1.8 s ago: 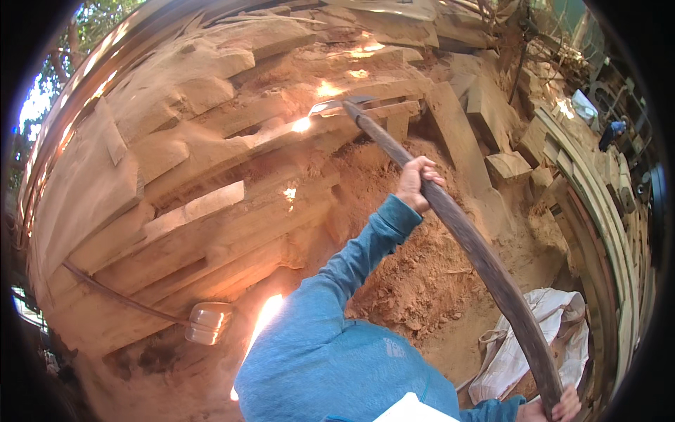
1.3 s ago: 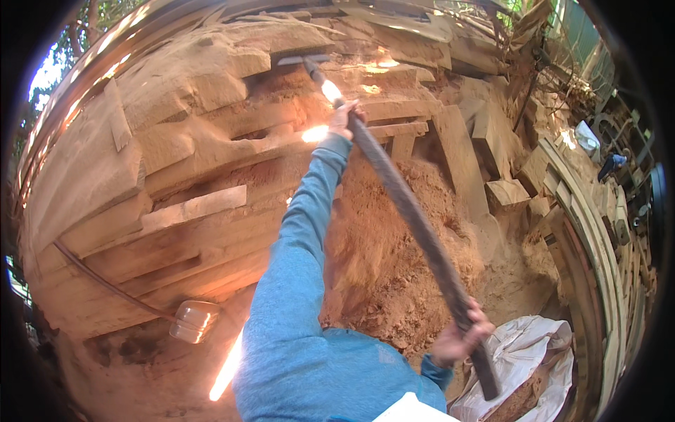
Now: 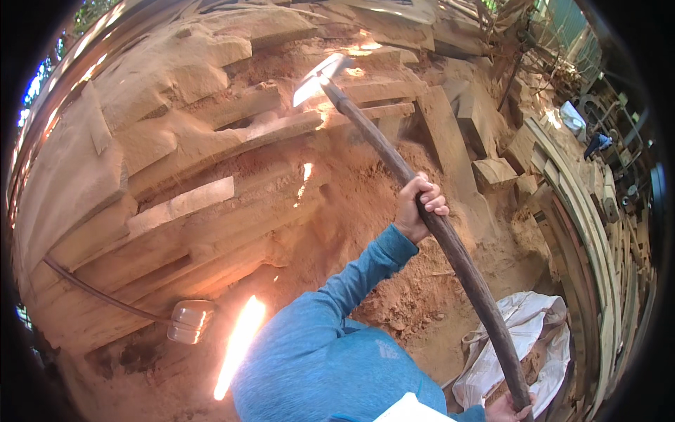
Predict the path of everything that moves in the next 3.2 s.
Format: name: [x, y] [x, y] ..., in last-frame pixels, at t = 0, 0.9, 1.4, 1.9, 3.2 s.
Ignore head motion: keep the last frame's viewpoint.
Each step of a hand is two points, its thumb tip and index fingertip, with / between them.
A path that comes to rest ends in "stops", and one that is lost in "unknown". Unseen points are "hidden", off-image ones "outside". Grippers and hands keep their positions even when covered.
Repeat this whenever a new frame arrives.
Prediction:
shovel with long wooden handle: [435, 219] [455, 147] [428, 117] [390, 175] [473, 233]
left hand: [430, 182]/[424, 187] [373, 88]/[368, 101] [324, 64]/[324, 68] [338, 103]/[338, 109] [494, 239]/[491, 243]

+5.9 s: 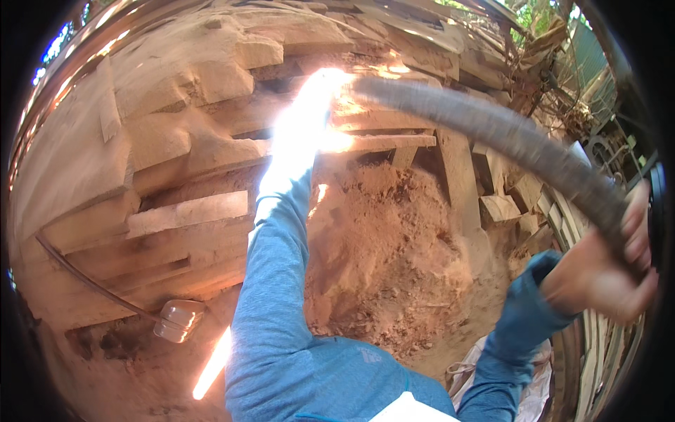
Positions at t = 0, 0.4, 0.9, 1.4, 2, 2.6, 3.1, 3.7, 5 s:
shovel with long wooden handle: [459, 111] [429, 236] [480, 308] [469, 325] [388, 221] [417, 192] [458, 209] [494, 286] [485, 280]
left hand: [334, 109]/[333, 112] [342, 110]/[339, 114] [468, 251]/[468, 253] [479, 322]/[476, 320] [366, 159]/[357, 156] [369, 122]/[368, 129] [422, 147]/[416, 154] [475, 218]/[474, 225] [460, 193]/[454, 199]

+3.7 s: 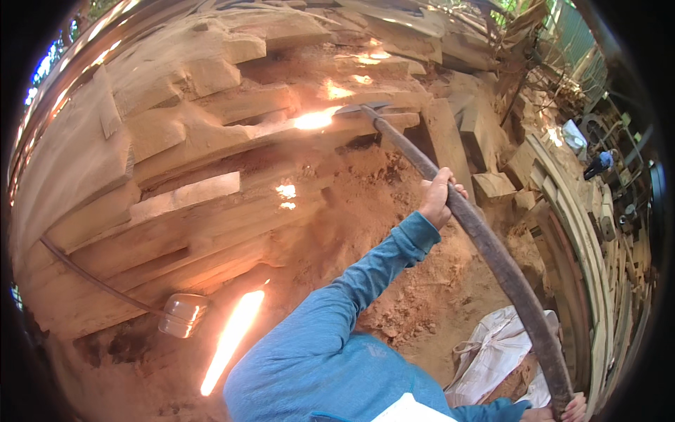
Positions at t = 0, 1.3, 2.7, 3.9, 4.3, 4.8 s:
shovel with long wooden handle: [475, 227] [461, 217] [438, 217] [452, 187] [465, 222] [473, 192]
left hand: [451, 170]/[450, 177] [433, 148]/[427, 154] [394, 115]/[391, 122] [398, 107]/[395, 112] [426, 138]/[423, 144] [426, 102]/[424, 107]

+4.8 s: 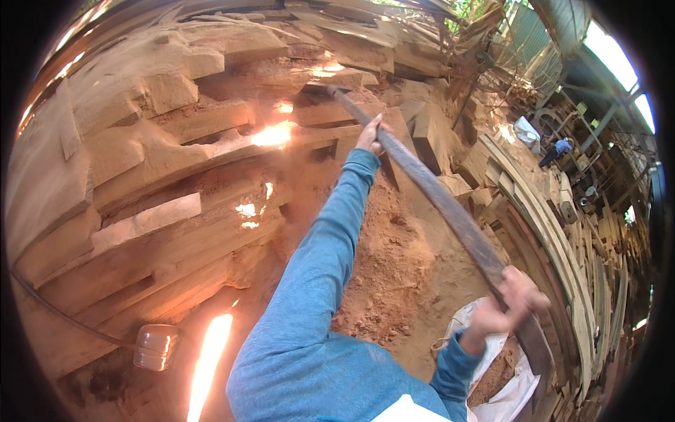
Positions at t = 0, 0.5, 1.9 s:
shovel with long wooden handle: [438, 195] [458, 187] [442, 220]
left hand: [384, 112]/[381, 117] [403, 124]/[403, 132] [388, 151]/[380, 164]
right hand: [540, 302]/[536, 307] [598, 313]/[590, 328] unknown

